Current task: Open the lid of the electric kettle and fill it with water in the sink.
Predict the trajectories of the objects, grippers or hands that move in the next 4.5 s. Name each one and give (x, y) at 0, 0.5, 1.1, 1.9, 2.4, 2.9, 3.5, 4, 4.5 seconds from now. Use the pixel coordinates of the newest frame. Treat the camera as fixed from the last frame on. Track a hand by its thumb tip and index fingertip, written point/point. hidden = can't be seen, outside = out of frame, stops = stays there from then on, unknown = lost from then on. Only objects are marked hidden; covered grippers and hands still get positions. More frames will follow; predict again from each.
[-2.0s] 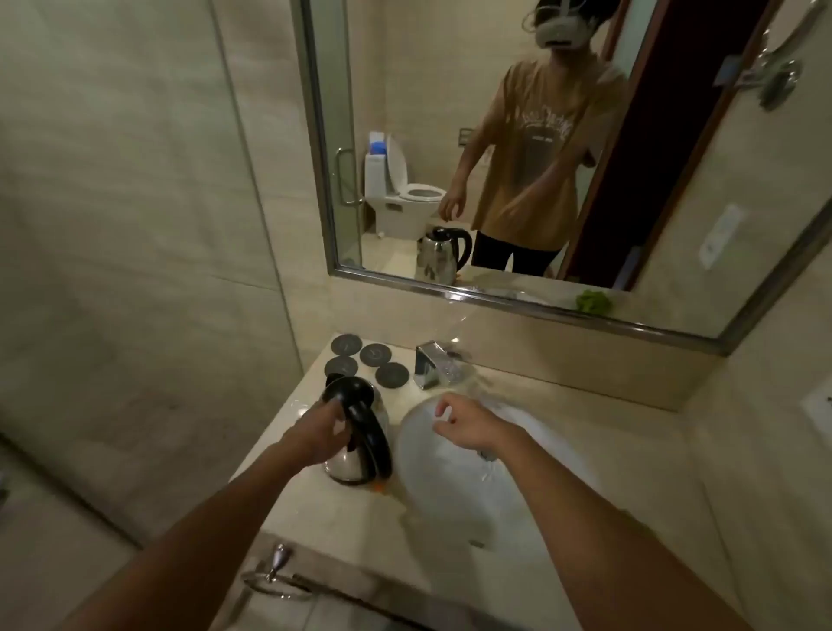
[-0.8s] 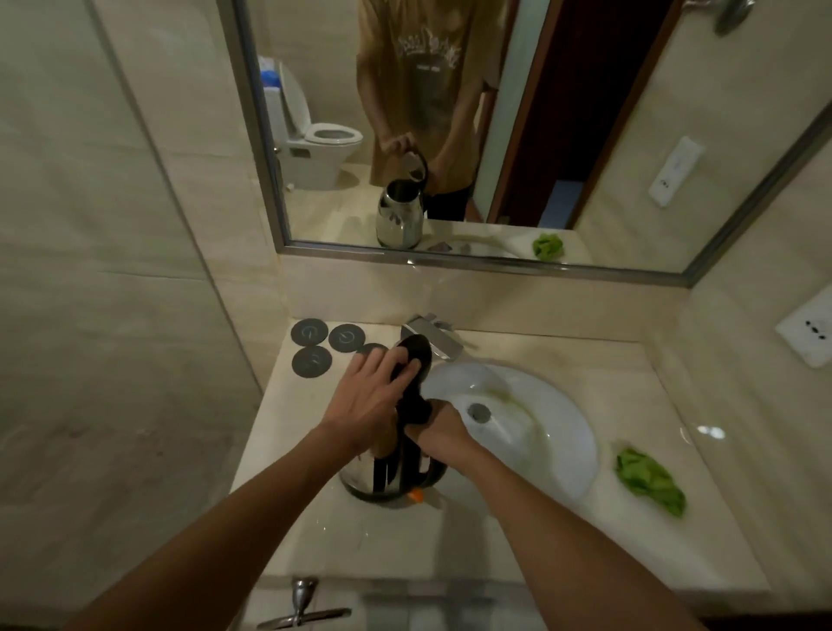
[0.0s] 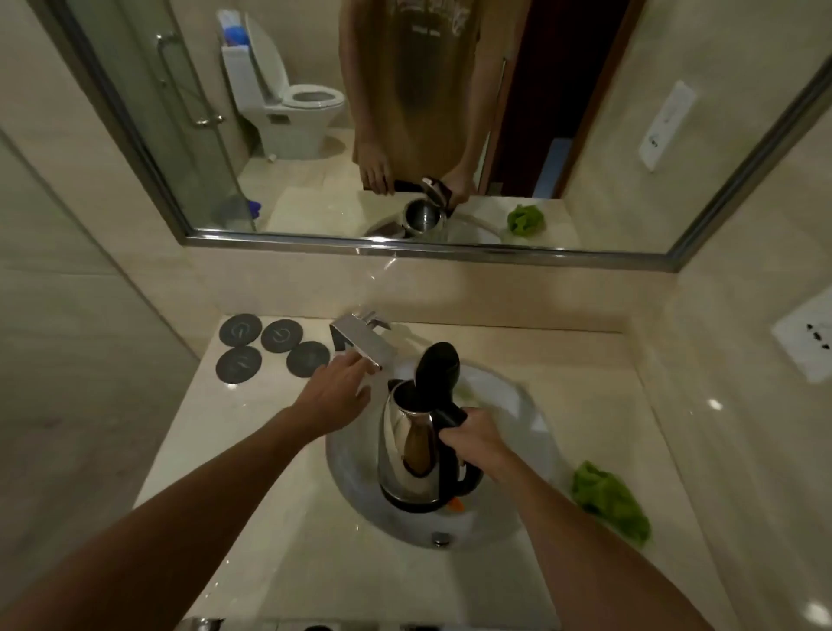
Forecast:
steel electric kettle with black lid and handle: (421, 449) (409, 424) (399, 416) (399, 414) (401, 415) (402, 418) stops
left hand: (371, 387)/(376, 368) (378, 336)/(384, 323) (375, 327)/(391, 331) (376, 327)/(393, 323) (378, 328)/(392, 319) (366, 364)/(362, 358) (402, 402)/(380, 383) stops
right hand: (445, 436)/(446, 433) (430, 419)/(430, 411) (421, 407)/(420, 406) (421, 403)/(422, 402) (421, 402)/(421, 399) (425, 406)/(427, 405) (420, 409)/(419, 406) stops

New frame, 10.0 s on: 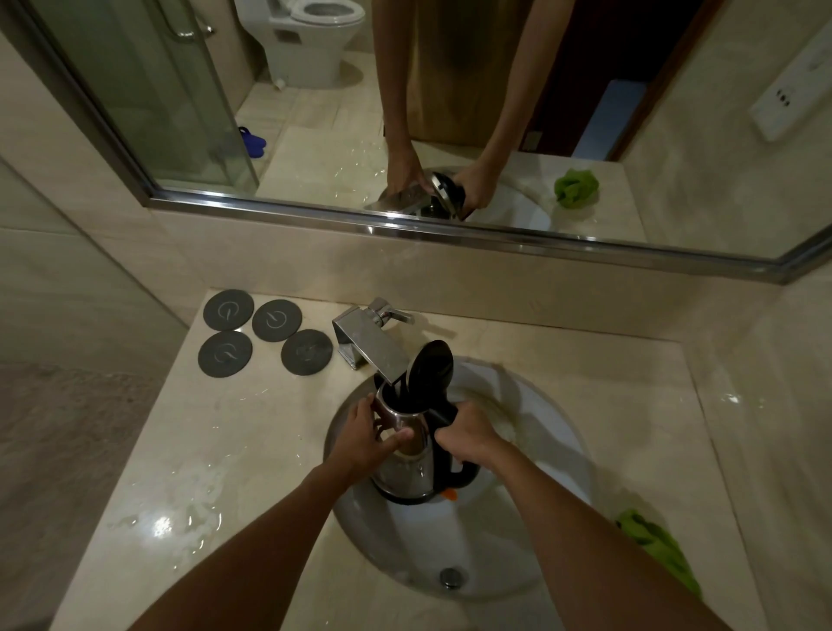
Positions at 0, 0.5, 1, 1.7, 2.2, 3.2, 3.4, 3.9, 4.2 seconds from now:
steel electric kettle with black lid and handle: (411, 446) (412, 446) (412, 445) (412, 444) (413, 444) (412, 434) stops
right hand: (438, 435)/(438, 430) (437, 435)/(438, 430) (439, 435)/(439, 430) (441, 434)/(443, 429) (441, 435)/(442, 428) (439, 424)/(440, 424) stops

